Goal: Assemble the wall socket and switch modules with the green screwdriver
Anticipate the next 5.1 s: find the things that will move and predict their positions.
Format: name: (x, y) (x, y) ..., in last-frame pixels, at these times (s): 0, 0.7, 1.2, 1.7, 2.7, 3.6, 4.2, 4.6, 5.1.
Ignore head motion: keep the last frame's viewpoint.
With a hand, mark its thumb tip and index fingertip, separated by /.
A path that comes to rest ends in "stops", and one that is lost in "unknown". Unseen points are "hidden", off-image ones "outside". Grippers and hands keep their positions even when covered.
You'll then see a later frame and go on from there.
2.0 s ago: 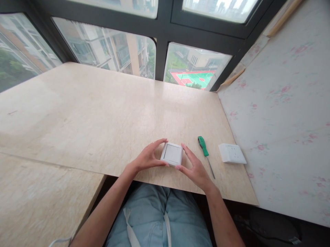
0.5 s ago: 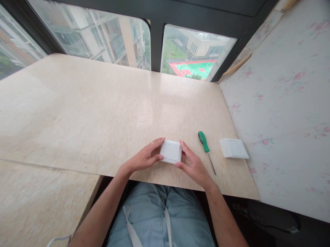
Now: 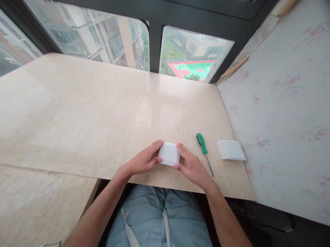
white rocker switch module: (169, 154) (169, 155) (170, 155) (170, 155) (171, 154) (175, 163) (193, 165) (211, 156) (219, 125)
left hand: (161, 158)/(165, 141) (167, 169)/(166, 143) (168, 168)/(165, 142) (165, 159)/(165, 141) (164, 158)/(166, 143) (167, 172)/(163, 150) (188, 178)/(177, 150) (204, 175)/(196, 147) (187, 160)/(190, 149)
right hand: (175, 164)/(175, 142) (177, 164)/(172, 143) (175, 164)/(178, 143) (177, 163)/(180, 144) (177, 162)/(180, 143) (186, 160)/(182, 150) (185, 174)/(207, 152) (203, 159)/(230, 143) (213, 125)/(232, 114)

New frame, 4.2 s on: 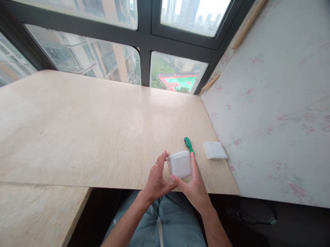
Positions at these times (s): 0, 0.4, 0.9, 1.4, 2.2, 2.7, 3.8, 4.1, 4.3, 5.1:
white rocker switch module: (180, 165) (196, 155) (202, 129) (201, 131) stops
left hand: (177, 177)/(165, 152) (190, 173)/(181, 147) (177, 162)/(178, 152) (176, 163)/(179, 154) (177, 163)/(179, 155) stops
right hand: (174, 173)/(193, 152) (189, 159)/(210, 143) (197, 129)/(212, 120) (196, 132)/(210, 124) (208, 144)/(210, 141) (208, 143)/(210, 141) (206, 145)/(216, 141) (205, 148)/(212, 142) (206, 147)/(209, 143) (212, 148)/(215, 143)

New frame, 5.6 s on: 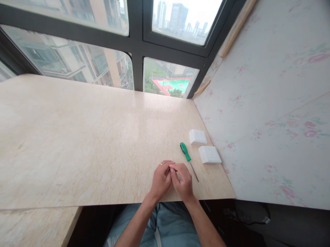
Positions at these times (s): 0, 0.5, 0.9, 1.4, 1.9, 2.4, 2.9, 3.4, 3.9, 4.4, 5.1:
white rocker switch module: (198, 137) (198, 137) (198, 137) (192, 138) (188, 144) (194, 154) (197, 156) (198, 156) (199, 155) stops
white wall socket module: (210, 154) (210, 154) (210, 154) (210, 154) (210, 154) (210, 154) (210, 154) (210, 154) (217, 154) stops
left hand: (171, 168)/(175, 165) (171, 167)/(175, 165) (171, 167)/(175, 165) (171, 166)/(175, 165) (171, 167)/(175, 165) (180, 167)/(179, 153) (185, 162)/(185, 150) (192, 169)/(188, 150) (192, 164)/(190, 148) (194, 161)/(189, 145) (191, 164)/(188, 150)
right hand: (175, 169)/(171, 169) (191, 163)/(192, 159) (203, 143)/(207, 137) (185, 144)/(193, 134) (182, 153)/(186, 140) (188, 163)/(191, 149) (194, 167)/(193, 152) (200, 170)/(200, 158) (204, 166)/(204, 157) (210, 163)/(206, 156) (212, 163)/(212, 157)

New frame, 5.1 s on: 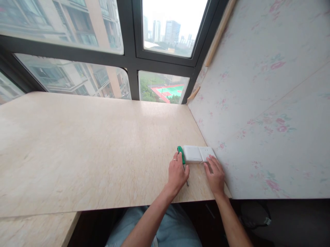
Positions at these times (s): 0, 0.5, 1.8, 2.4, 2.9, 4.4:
left hand: (186, 166)/(182, 152) (185, 168)/(185, 155) (134, 174)/(140, 173) (135, 176)/(140, 175) (135, 176)/(141, 175) (136, 174)/(140, 172)
right hand: (205, 164)/(205, 157) (206, 163)/(204, 158) (157, 176)/(152, 180) (155, 178)/(147, 181) (155, 179)/(147, 182) (193, 173)/(189, 172)

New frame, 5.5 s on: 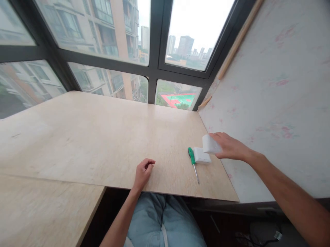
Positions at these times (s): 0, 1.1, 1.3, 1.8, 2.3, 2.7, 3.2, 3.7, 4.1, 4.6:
white wall socket module: (212, 144) (133, 168) (133, 168) (137, 169) (138, 169) (140, 169) (140, 167) (144, 169) stops
left hand: (152, 164)/(155, 164) (130, 161)/(134, 155) (131, 161)/(134, 156) (136, 162)/(137, 157) (138, 163)/(139, 157) (140, 163)/(140, 157) (144, 171)/(140, 159) (152, 180)/(138, 156) (154, 181)/(144, 160) (153, 181)/(143, 160)
right hand: (215, 152)/(208, 138) (135, 172)/(137, 170) (137, 171)/(137, 170) (141, 173)/(133, 160) (144, 173)/(133, 163) (145, 174)/(134, 160) (147, 179)/(138, 156) (153, 183)/(146, 161) stops

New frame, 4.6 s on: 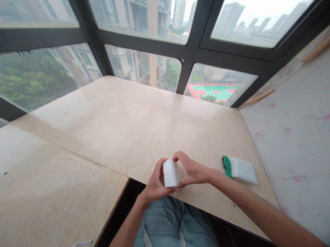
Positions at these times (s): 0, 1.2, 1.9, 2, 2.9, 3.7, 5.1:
white wall socket module: (171, 173) (171, 174) (173, 175) (172, 175) (168, 173) (165, 176) (169, 173)
left hand: (180, 189)/(169, 160) (175, 179)/(167, 167) (174, 180)/(171, 171) (174, 180)/(171, 171) (175, 179)/(167, 171) (169, 188)/(155, 162) (173, 178)/(162, 163)
right hand: (177, 189)/(173, 163) (171, 173)/(164, 167) (175, 175)/(164, 168) (174, 175)/(163, 166) (172, 174)/(160, 164) (172, 185)/(160, 170) (173, 177)/(161, 166)

